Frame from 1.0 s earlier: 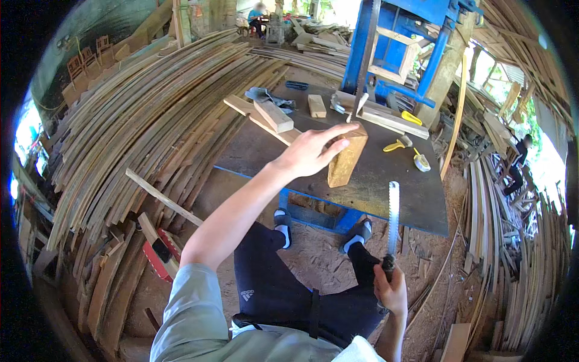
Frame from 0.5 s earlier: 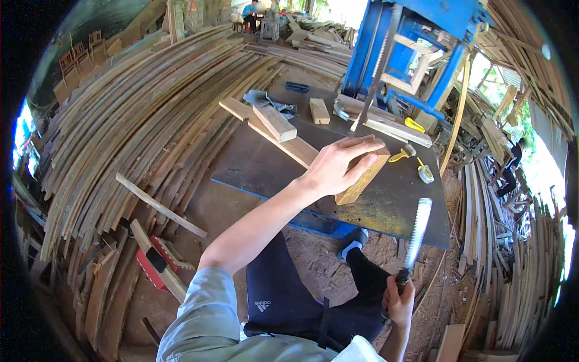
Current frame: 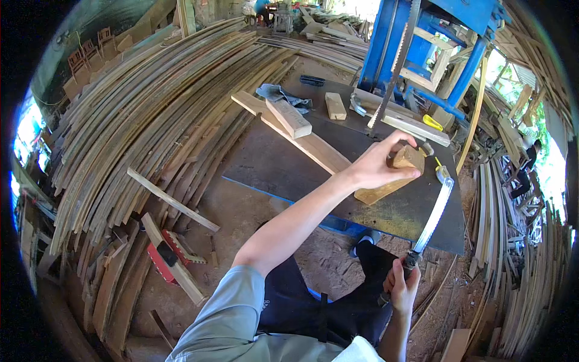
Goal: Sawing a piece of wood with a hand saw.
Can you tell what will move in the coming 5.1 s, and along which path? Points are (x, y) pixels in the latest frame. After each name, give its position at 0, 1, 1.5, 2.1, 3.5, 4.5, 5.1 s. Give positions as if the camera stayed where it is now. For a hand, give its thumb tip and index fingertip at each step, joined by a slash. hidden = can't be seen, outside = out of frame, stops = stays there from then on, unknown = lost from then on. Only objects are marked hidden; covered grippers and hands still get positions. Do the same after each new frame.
hand saw with black handle: (422, 243) (397, 172) (395, 171) (396, 176) (397, 170) (401, 170) (408, 177)
left hand: (416, 177)/(415, 145) (381, 125)/(396, 154) (386, 135)/(393, 151) (391, 147)/(393, 152) (384, 141)/(388, 144) (385, 131)/(394, 145) (388, 144)/(396, 152)
right hand: (397, 261)/(397, 265) (390, 206)/(392, 211) (386, 197)/(386, 200) (383, 201)/(387, 205) (384, 195)/(384, 198) (394, 198)/(390, 200) (395, 201)/(392, 202)

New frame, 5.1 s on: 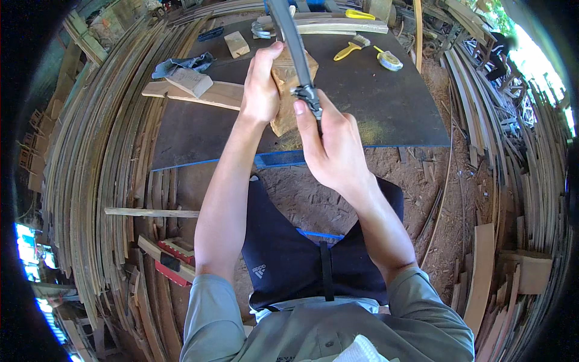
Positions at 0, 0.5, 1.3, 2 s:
hand saw with black handle: (301, 71) (291, 72) (316, 99) (289, 96)
left hand: (272, 49)/(293, 53) (272, 55)/(286, 56) (253, 37)/(289, 49) (253, 36)/(283, 46)
right hand: (294, 107)/(298, 110) (291, 107)/(294, 109) (312, 142)/(319, 143) (296, 136)/(305, 135)

